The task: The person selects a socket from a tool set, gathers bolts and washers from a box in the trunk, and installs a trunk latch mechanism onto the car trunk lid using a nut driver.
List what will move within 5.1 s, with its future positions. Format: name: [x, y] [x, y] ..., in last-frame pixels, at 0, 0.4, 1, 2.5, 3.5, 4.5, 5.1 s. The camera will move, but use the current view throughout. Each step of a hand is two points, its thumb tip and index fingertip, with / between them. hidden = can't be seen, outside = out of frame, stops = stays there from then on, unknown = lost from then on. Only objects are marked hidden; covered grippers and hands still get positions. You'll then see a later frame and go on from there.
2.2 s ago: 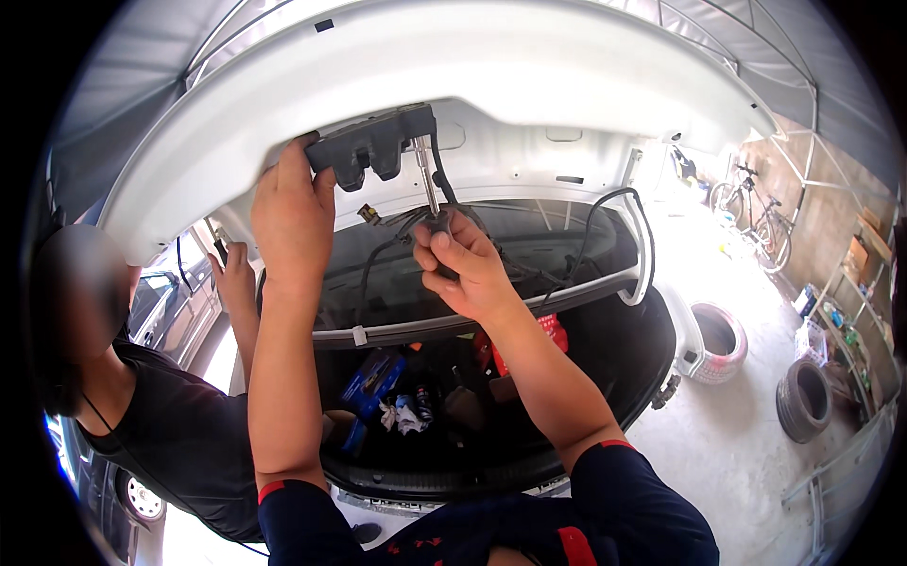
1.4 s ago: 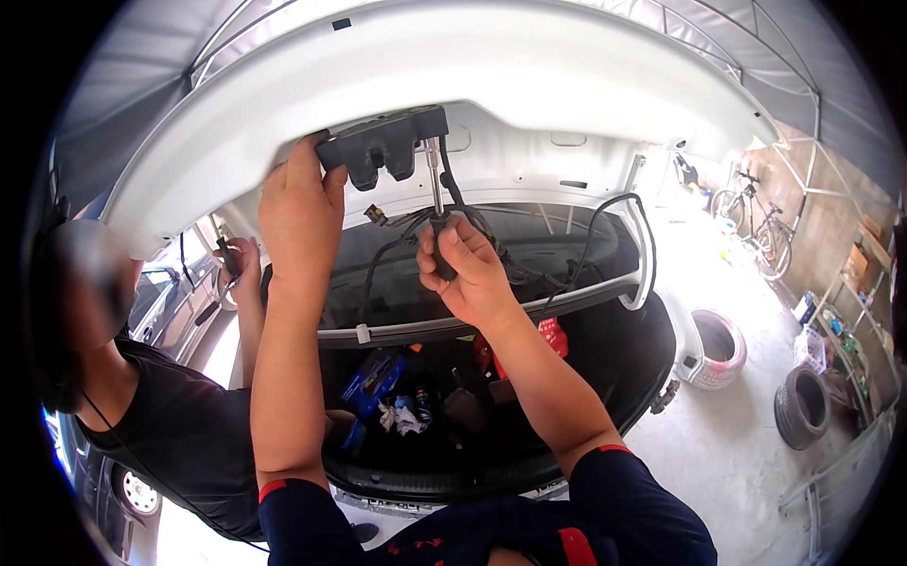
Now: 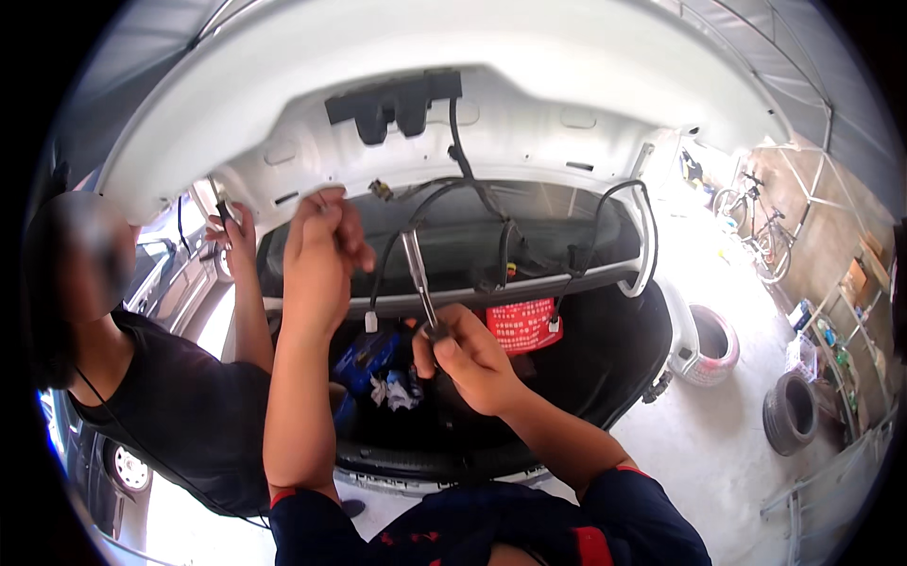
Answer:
nut driver with black handle: [428, 304] [470, 427] [492, 440] [450, 474] [480, 421] [422, 231] [395, 188]
small metal bolt: hidden [396, 372] [475, 427] [405, 449] hidden [400, 141] hidden
small metal washer: hidden hidden hidden hidden hidden [329, 145] [319, 120]
left hand: [335, 216]/[346, 199] [396, 385]/[402, 376] [468, 423]/[476, 411] [399, 436]/[414, 447] [399, 401]/[404, 388] [327, 153]/[319, 148] [321, 127]/[315, 125]
right hand: [450, 348]/[428, 335] [491, 444]/[492, 437] [501, 450]/[497, 425] [464, 488]/[469, 483] [500, 448]/[487, 434] [419, 272]/[412, 256] [394, 219]/[387, 204]

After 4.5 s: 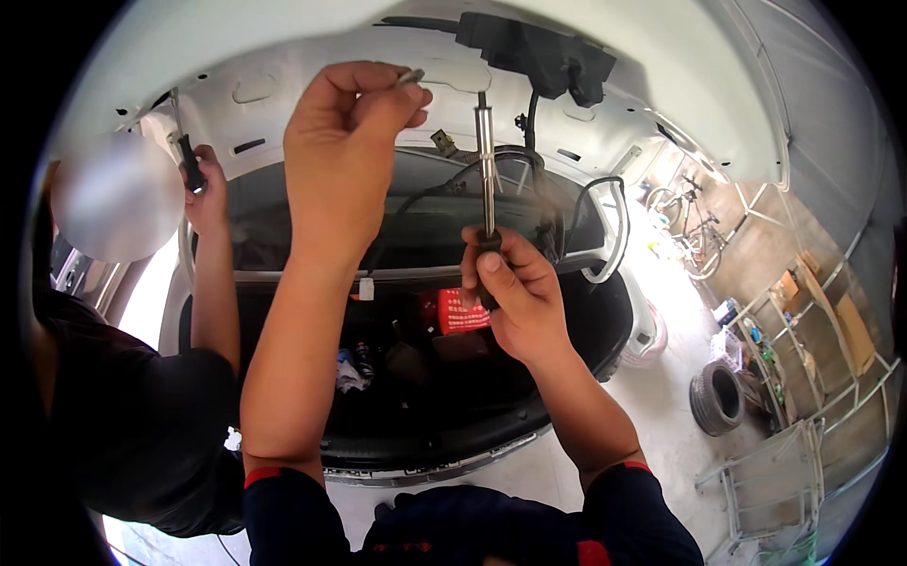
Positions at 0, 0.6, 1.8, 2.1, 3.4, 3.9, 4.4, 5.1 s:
nut driver with black handle: [489, 209] [462, 152] [442, 152] [440, 154] [451, 147] [453, 148] [451, 141] [448, 140]
black trunk latch: [539, 57] [539, 57] [534, 65] [531, 62] [506, 68] [504, 65] [509, 65] [551, 49]
small metal washer: [410, 78] [408, 42] [394, 27] [390, 23] [414, 36] [428, 31] [442, 25] [518, 1]
left hand: [406, 87]/[392, 77] [413, 50]/[396, 45] [405, 36]/[408, 28] [405, 29]/[410, 22] [401, 41]/[398, 26] [394, 52]/[408, 23] [398, 48]/[413, 21] [447, 57]/outside
right hand: [488, 258]/[465, 236] [463, 191]/[440, 170] [440, 182]/[426, 154] [441, 180]/[430, 152] [451, 178]/[440, 154] [453, 179]/[443, 157] [455, 176]/[439, 161] [467, 161]/[418, 150]

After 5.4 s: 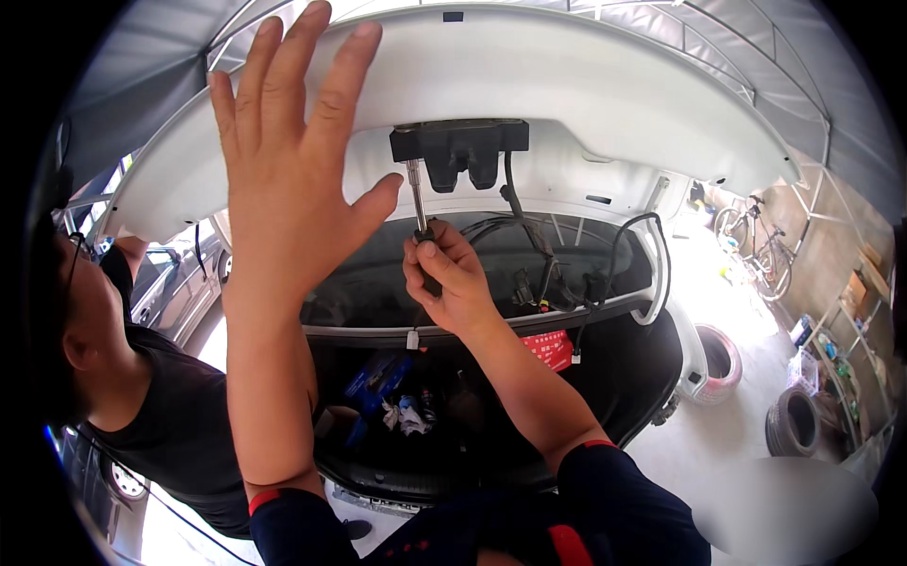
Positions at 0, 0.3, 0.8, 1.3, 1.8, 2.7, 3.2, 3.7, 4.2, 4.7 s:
nut driver with black handle: [421, 221] [418, 220] [403, 222] [411, 218] [410, 217] [408, 218] [408, 217] [408, 210] [406, 213] [400, 211]
left hand: [379, 161]/[397, 29] [415, 152]/[418, 20] [405, 155]/[415, 25] [396, 157]/[403, 34] [411, 164]/[414, 46] [426, 154]/[451, 126] [432, 140]/[447, 116] stops
right hand: [434, 236]/[409, 241] [442, 226]/[404, 244] [413, 236]/[390, 235] [432, 221]/[399, 230] [427, 226]/[403, 240] [422, 230]/[402, 229] [434, 235]/[415, 234] [437, 243]/[416, 240] [431, 244]/[418, 235] [407, 233]/[400, 228]

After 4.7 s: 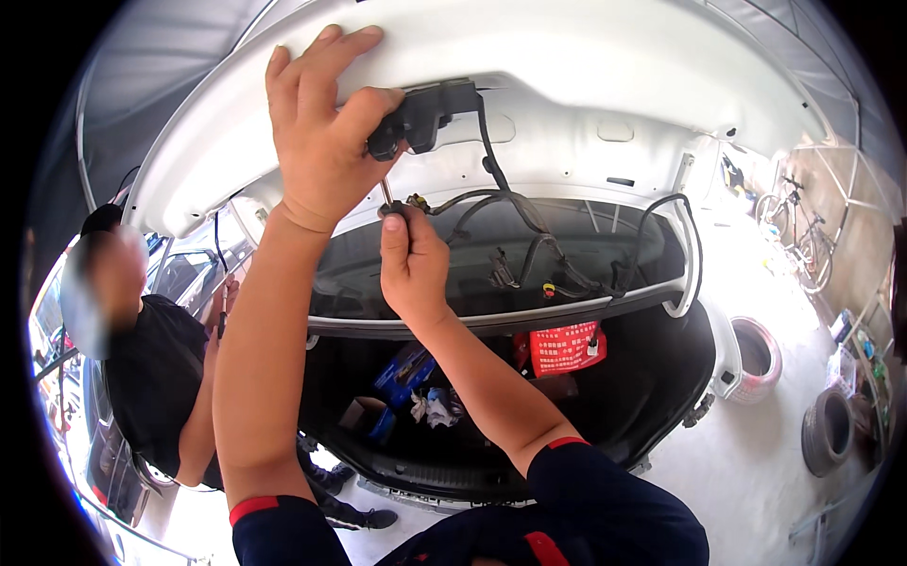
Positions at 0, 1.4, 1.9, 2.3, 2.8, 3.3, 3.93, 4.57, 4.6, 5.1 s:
nut driver with black handle: [387, 197] [476, 213] [469, 196] [469, 190] [476, 187] [490, 180] [470, 187] [467, 187] [465, 190] [446, 199]
black trunk latch: [421, 116] [403, 116] [403, 116] [429, 116] [409, 126] [408, 113] stops
left hand: [398, 122]/[395, 94] [297, 117]/[305, 57] [450, 156]/[447, 52] [402, 130]/[432, 83] [385, 197]/[405, 197] [426, 103]/[460, 130] [417, 102]/[442, 135] [415, 83]/outside [430, 93]/outside [406, 102]/outside
right hand: [391, 218]/[391, 214] [486, 226]/[464, 224] [466, 220]/[471, 214] [470, 218]/[473, 206] [480, 217]/[477, 195] [495, 204]/[494, 188] [493, 201]/[450, 202] [472, 209]/[466, 216] [470, 211]/[463, 219] [457, 207]/[442, 251]

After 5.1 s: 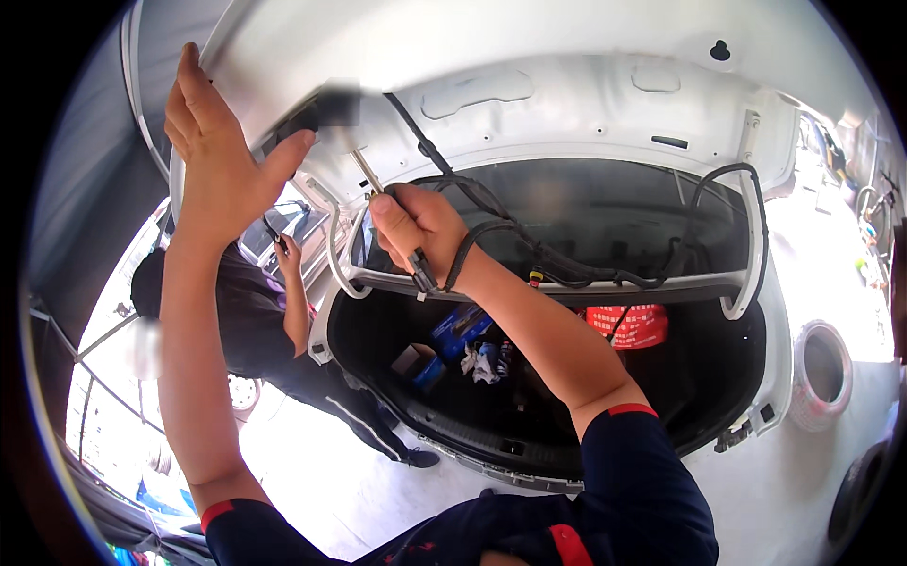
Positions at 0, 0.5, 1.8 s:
nut driver with black handle: [377, 188] [385, 173] [393, 157]
left hand: [298, 123]/[196, 49] [412, 242]/[431, 218] [429, 234]/[421, 238]
right hand: [374, 199]/[387, 234] [478, 174]/[434, 179] [503, 321]/[487, 320]

